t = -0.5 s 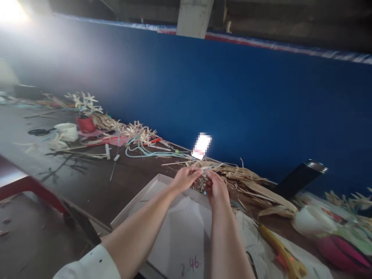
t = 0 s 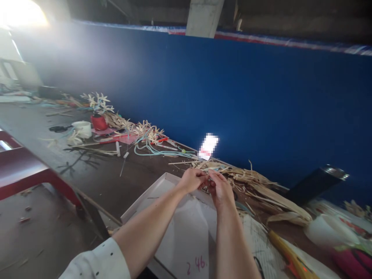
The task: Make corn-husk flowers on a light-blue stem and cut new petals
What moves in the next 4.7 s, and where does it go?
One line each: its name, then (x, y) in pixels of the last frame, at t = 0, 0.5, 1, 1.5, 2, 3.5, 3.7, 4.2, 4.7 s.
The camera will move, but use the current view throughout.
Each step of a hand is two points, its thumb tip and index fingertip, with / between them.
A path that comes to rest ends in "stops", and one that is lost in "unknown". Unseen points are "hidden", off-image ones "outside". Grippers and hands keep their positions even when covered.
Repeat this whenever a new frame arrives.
black-handled scissors: (257, 267) hidden hidden hidden hidden (215, 176) (216, 171) (213, 171) (209, 172)
narrow corn-husk strip: (208, 174) (214, 175) (212, 168) (212, 173) (211, 168) (206, 167) (206, 166) (204, 160) (201, 160)
left hand: (211, 175)/(208, 182) (211, 177)/(210, 181) (207, 170)/(207, 173) (210, 174)/(210, 179) (206, 166)/(204, 165) (202, 166)/(203, 169) (202, 166)/(202, 168) (201, 166)/(201, 170) (197, 164)/(199, 168)
right hand: (209, 171)/(210, 170) (230, 170)/(228, 170) (230, 169)/(227, 170) (221, 169)/(220, 168) (219, 168)/(221, 168) (217, 178)/(220, 177) (217, 174)/(220, 171) (214, 172)/(212, 169) (208, 175)/(205, 172)

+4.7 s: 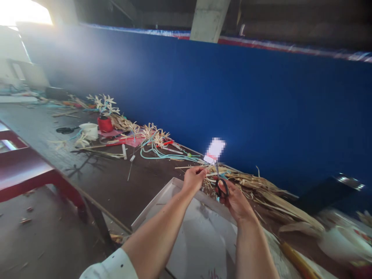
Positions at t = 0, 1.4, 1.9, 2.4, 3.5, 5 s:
black-handled scissors: (220, 179) (220, 182) (219, 181) (227, 186) (228, 175) (254, 182)
narrow corn-husk strip: (210, 166) (206, 166) (206, 166) (206, 167) (215, 174) (214, 189)
left hand: (206, 170)/(208, 174) (201, 166)/(201, 169) (201, 167)/(201, 169) (202, 167)/(202, 169) (216, 178)/(214, 180) (216, 194)/(217, 194)
right hand: (219, 182)/(215, 178) (218, 185)/(215, 180) (216, 185)/(215, 180) (224, 184)/(226, 181) (220, 178)/(223, 171) (243, 178)/(249, 178)

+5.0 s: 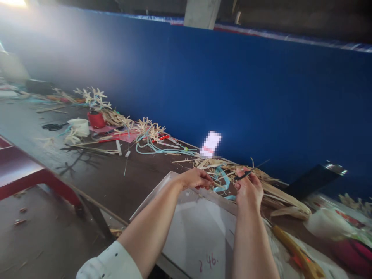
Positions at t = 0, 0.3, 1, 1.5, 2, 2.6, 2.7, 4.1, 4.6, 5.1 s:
black-handled scissors: (249, 172) (252, 174) (245, 171) (230, 167) (232, 168) (234, 168) (235, 167) (212, 167) (211, 167) (209, 165)
narrow corn-husk strip: (210, 181) (211, 183) (203, 164) (214, 173) (215, 176) (212, 176) (212, 175) (206, 160) stops
left hand: (213, 185)/(214, 185) (210, 186)/(214, 187) (206, 169)/(205, 166) (219, 176)/(217, 178) (218, 178)/(215, 179) (216, 180)/(214, 180) (216, 179)/(214, 179) (207, 162)/(207, 163) stops
right hand: (239, 168)/(244, 168) (242, 169)/(248, 169) (235, 168)/(241, 167) (220, 169)/(225, 163) (223, 168)/(227, 163) (225, 167)/(231, 163) (225, 167)/(231, 164) (209, 171)/(208, 166) (207, 171)/(207, 165) (205, 173)/(206, 165)

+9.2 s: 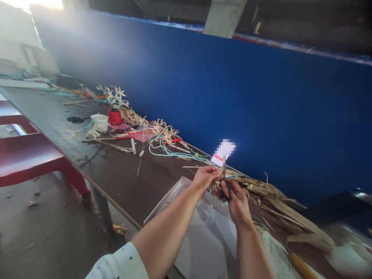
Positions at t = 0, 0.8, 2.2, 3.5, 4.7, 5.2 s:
black-handled scissors: (225, 178) (225, 179) (225, 180) (225, 180) (237, 204) (236, 204)
right hand: (223, 182)/(221, 180) (221, 183)/(222, 180) (222, 183)/(221, 180) (220, 184)/(221, 179) (242, 202)/(244, 201) (243, 201)/(242, 202)

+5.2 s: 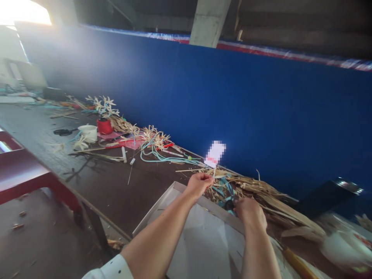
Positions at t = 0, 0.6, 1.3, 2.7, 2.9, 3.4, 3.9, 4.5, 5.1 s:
narrow corn-husk strip: (214, 173) (214, 173) (217, 176) (220, 181) (220, 181) (225, 183) (230, 184) (223, 180) (220, 180)
left hand: (215, 178)/(213, 181) (215, 179)/(213, 182) (217, 180)/(215, 183) (218, 183)/(216, 186) (218, 183)/(216, 186) (221, 191)/(220, 190) (223, 194)/(222, 195) (223, 185)/(220, 189) (220, 186)/(218, 188)
right hand: (236, 200)/(236, 202) (236, 199)/(234, 206) (224, 183)/(221, 181) (221, 183)/(219, 181) (221, 183)/(219, 182) (226, 181)/(225, 183) (232, 179)/(232, 182) (223, 182)/(222, 183) (220, 184)/(220, 185)

